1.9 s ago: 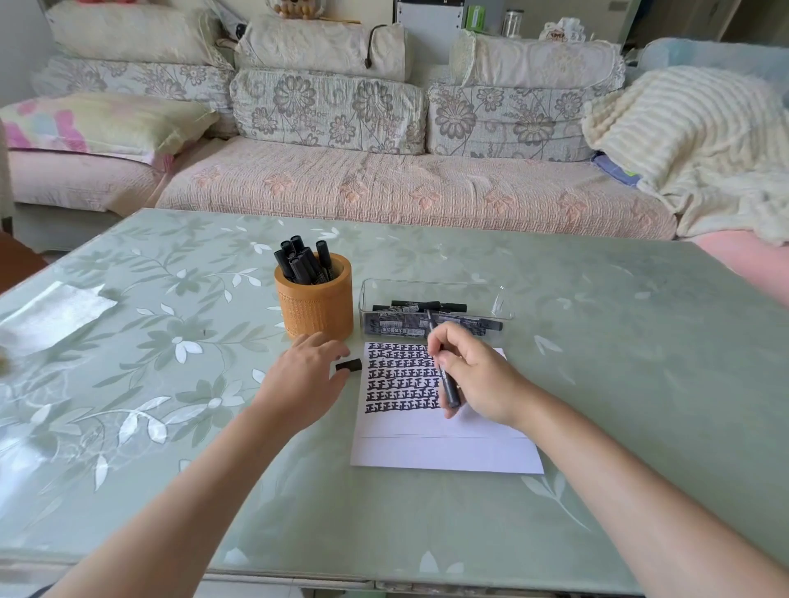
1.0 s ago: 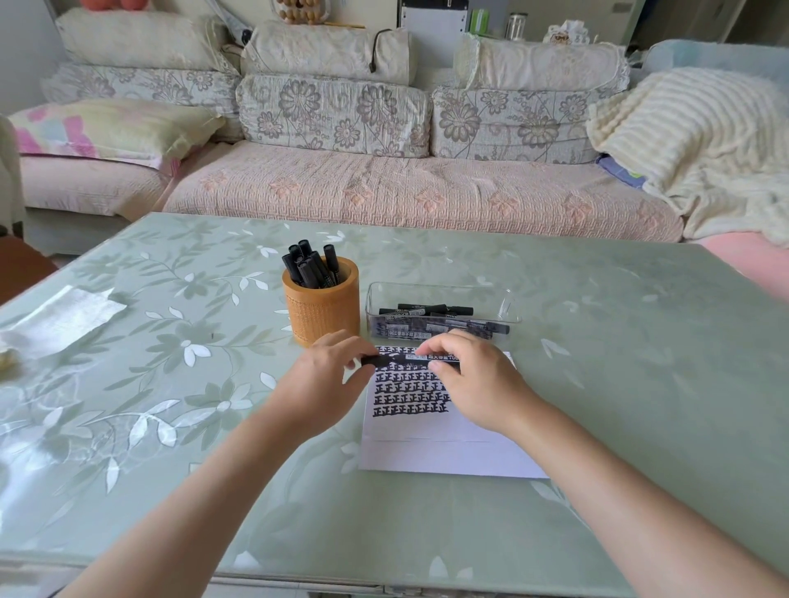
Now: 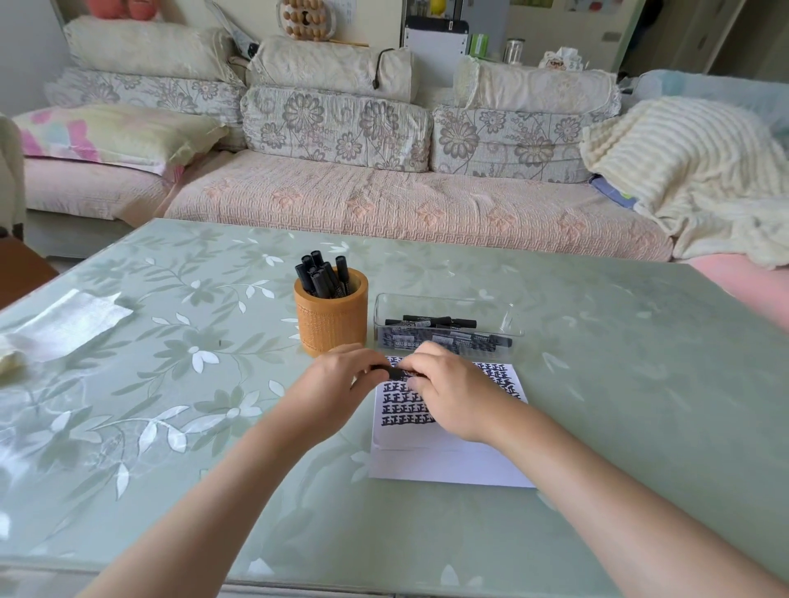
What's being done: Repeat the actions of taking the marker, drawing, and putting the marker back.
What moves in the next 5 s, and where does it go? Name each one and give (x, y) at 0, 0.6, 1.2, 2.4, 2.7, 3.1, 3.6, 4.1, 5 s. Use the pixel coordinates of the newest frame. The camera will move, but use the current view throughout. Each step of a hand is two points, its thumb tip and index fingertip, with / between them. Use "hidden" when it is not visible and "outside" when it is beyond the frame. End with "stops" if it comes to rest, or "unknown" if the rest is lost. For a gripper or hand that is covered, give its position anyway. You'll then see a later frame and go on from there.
black marker: (412, 375) (377, 251) (343, 279) hidden hidden hidden hidden hidden hidden
black marker cap: (387, 372) (392, 215) (340, 267) hidden hidden hidden hidden hidden hidden
black marker: hidden hidden hidden (410, 321) (418, 363) (453, 363) (467, 392) (473, 411) (454, 400)
black marker cap: hidden hidden hidden (383, 319) (387, 362) (411, 368) (446, 377) (448, 408) (434, 399)
left hand: (384, 370)/(392, 370) (367, 375)/(376, 364) (369, 371)/(375, 365) (376, 366)/(381, 342) (388, 368)/(397, 338) (426, 391)/(430, 380) (424, 383)/(436, 353) (451, 407)/(447, 403) (432, 396)/(422, 408)
right hand: (408, 376)/(396, 366) (376, 245)/(378, 245) (338, 290)/(349, 295) (426, 317)/(420, 315) (439, 365)/(422, 359) (454, 364)/(451, 354) (458, 388)/(470, 414) (469, 412)/(490, 431) (455, 405)/(463, 407)

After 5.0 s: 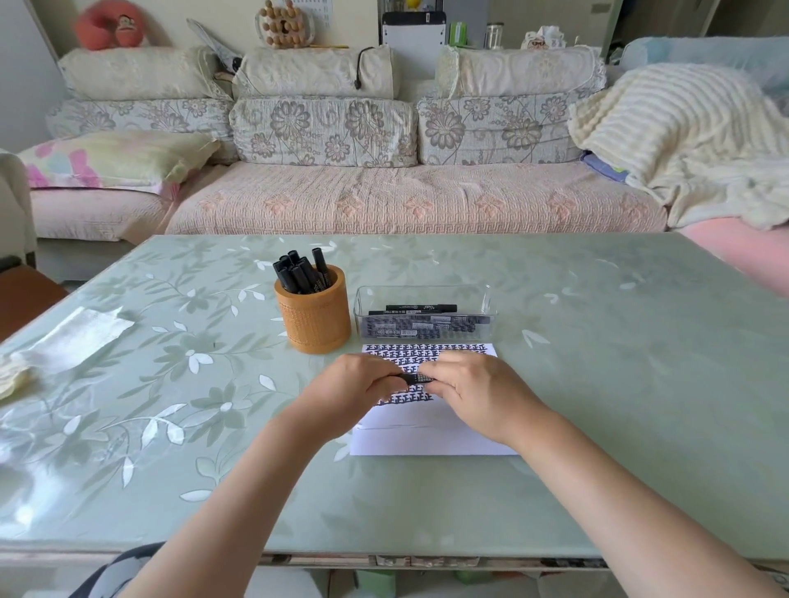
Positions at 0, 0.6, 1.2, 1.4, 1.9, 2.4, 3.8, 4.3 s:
black marker: (425, 379) (420, 369) (453, 352) (454, 363) (476, 379) (477, 386) (482, 385) (475, 353)
black marker cap: (404, 379) (374, 364) (335, 373) (335, 374) (336, 376) (336, 376) (336, 376) (345, 370)
left hand: (404, 376)/(397, 388) (380, 368)/(380, 367) (349, 365)/(347, 355) (378, 365)/(380, 363) (430, 425)/(432, 425) (430, 424)/(433, 422) (429, 425)/(434, 420) (347, 365)/(355, 349)
right hand: (428, 383)/(434, 385) (425, 370)/(446, 385) (458, 364)/(434, 355) (478, 367)/(429, 341) (447, 386)/(449, 380) (446, 389)/(463, 391) (453, 392)/(465, 389) (452, 350)/(432, 337)

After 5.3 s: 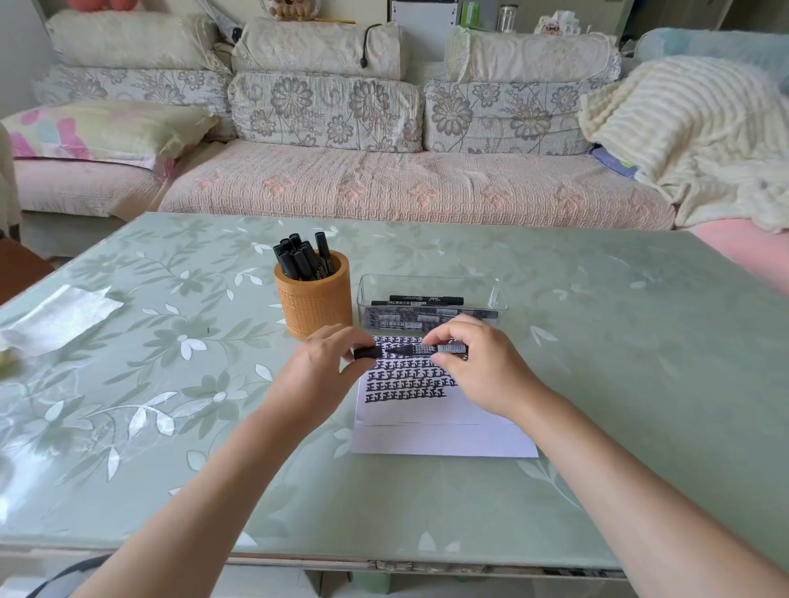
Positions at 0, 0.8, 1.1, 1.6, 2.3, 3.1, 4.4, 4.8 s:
black marker: (427, 350) (410, 368) (401, 351) (354, 225) (320, 263) hidden hidden hidden
black marker cap: (366, 353) (383, 367) (373, 351) (352, 193) (314, 248) hidden hidden hidden
black marker cap: hidden hidden hidden hidden hidden hidden (369, 354) (386, 362)
left hand: (372, 360)/(375, 350) (384, 367)/(389, 366) (376, 355)/(384, 346) (361, 359)/(369, 346) (363, 359)/(369, 343) (368, 354)/(373, 341) (382, 358)/(388, 345) (399, 366)/(399, 362)
right hand: (433, 355)/(423, 344) (400, 365)/(418, 380) (401, 352)/(387, 347) (354, 222)/(352, 221) (323, 266)/(326, 265) (390, 296)/(388, 298) (428, 360)/(410, 331) (414, 368)/(417, 373)

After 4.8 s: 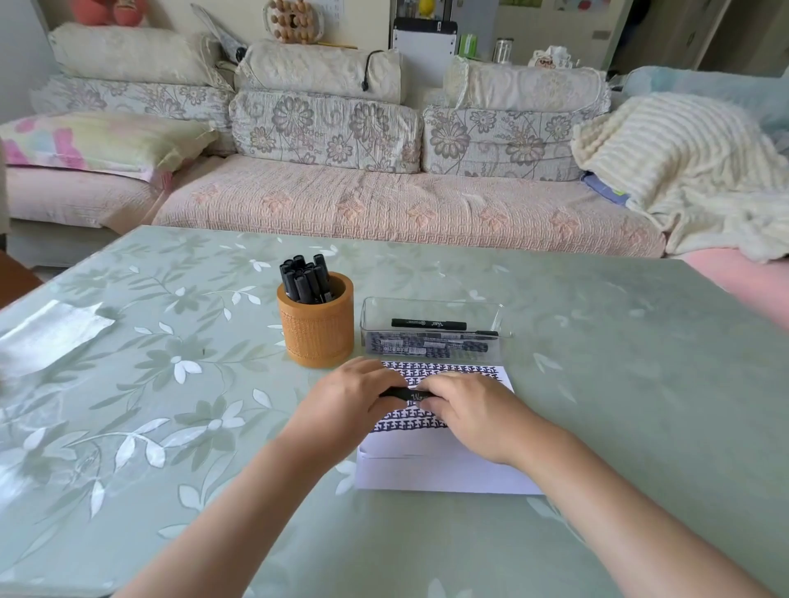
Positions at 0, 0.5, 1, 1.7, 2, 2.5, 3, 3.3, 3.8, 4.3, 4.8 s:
black marker: (422, 395) (415, 393) (417, 399) (467, 390) (480, 391) (505, 403) (507, 415) (500, 420) (506, 422) (505, 426) (507, 408)
black marker cap: (393, 392) (390, 390) (392, 398) (342, 400) stops
left hand: (406, 396)/(405, 391) (395, 392)/(389, 398) (396, 398)/(389, 407) (347, 397)/(349, 386) (361, 384)/(355, 375) (455, 457)/(453, 458) stops
right hand: (421, 398)/(423, 402) (416, 397)/(415, 397) (415, 400)/(423, 403) (477, 402)/(455, 382) (515, 410)/(459, 374) (480, 405)/(474, 394) (464, 416)/(483, 419) (464, 420)/(482, 423) (470, 424)/(487, 424) (467, 427)/(484, 427) (468, 410)/(475, 406)

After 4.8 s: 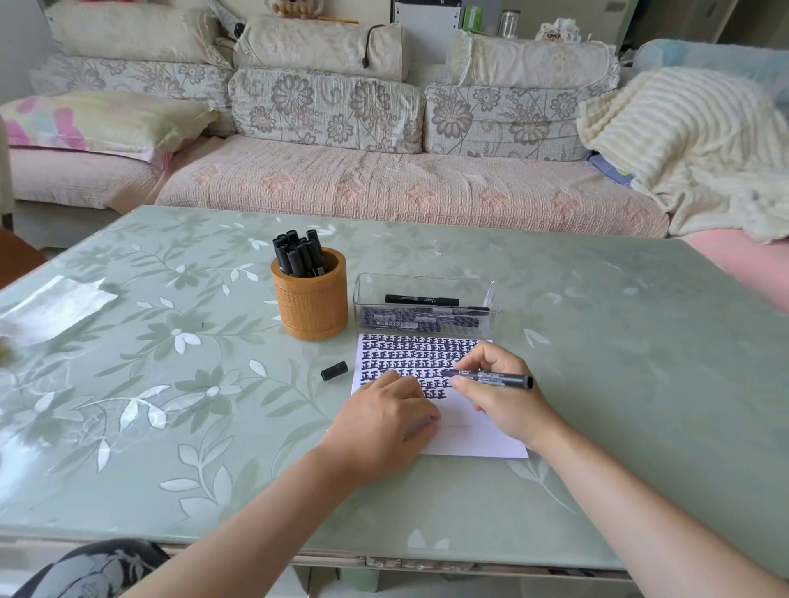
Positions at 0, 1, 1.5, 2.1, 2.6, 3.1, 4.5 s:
black marker: (492, 377) (428, 355) (414, 359) (398, 362) (388, 323) (327, 227) hidden
black marker cap: (334, 370) (343, 354) (360, 361) (367, 362) (358, 313) (327, 201) hidden
left hand: (437, 419)/(438, 418) (341, 358)/(346, 353) (360, 366)/(369, 360) (363, 361)/(372, 362) (340, 330)/(344, 325) (340, 351)/(358, 346) (363, 352)/(370, 336)
right hand: (455, 379)/(461, 375) (424, 361)/(415, 345) (416, 362)/(403, 350) (385, 366)/(395, 378) (379, 326)/(370, 315) (324, 229)/(325, 227) (400, 294)/(403, 294)

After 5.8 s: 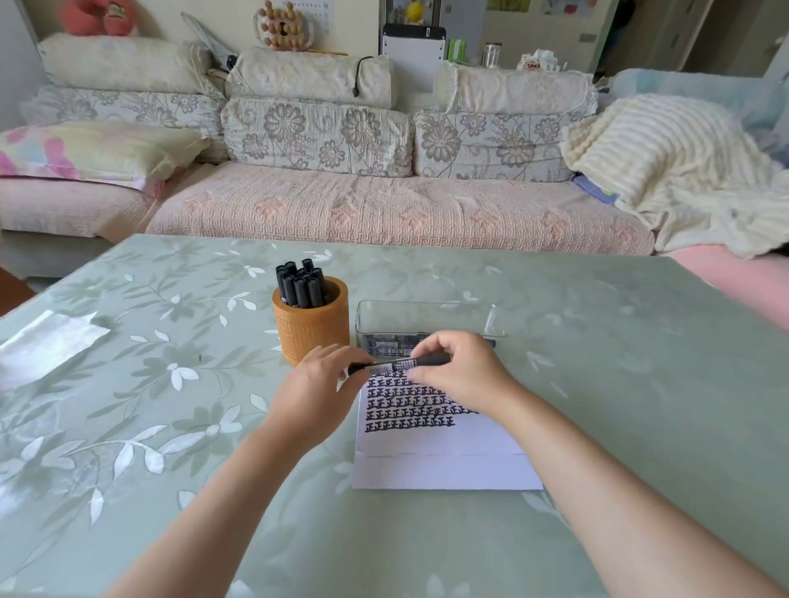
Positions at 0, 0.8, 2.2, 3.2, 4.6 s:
black marker: (402, 364) (413, 385) (413, 378) (506, 388) (505, 411)
black marker cap: (360, 367) (388, 382) (369, 380) (345, 392) (345, 392)
left hand: (367, 369)/(374, 364) (391, 392)/(397, 373) (370, 372)/(360, 390) (451, 440)/(457, 438) (455, 459)/(457, 454)
right hand: (411, 373)/(414, 359) (413, 387)/(428, 406) (418, 381)/(409, 372) (473, 389)/(472, 391) (471, 418)/(489, 419)

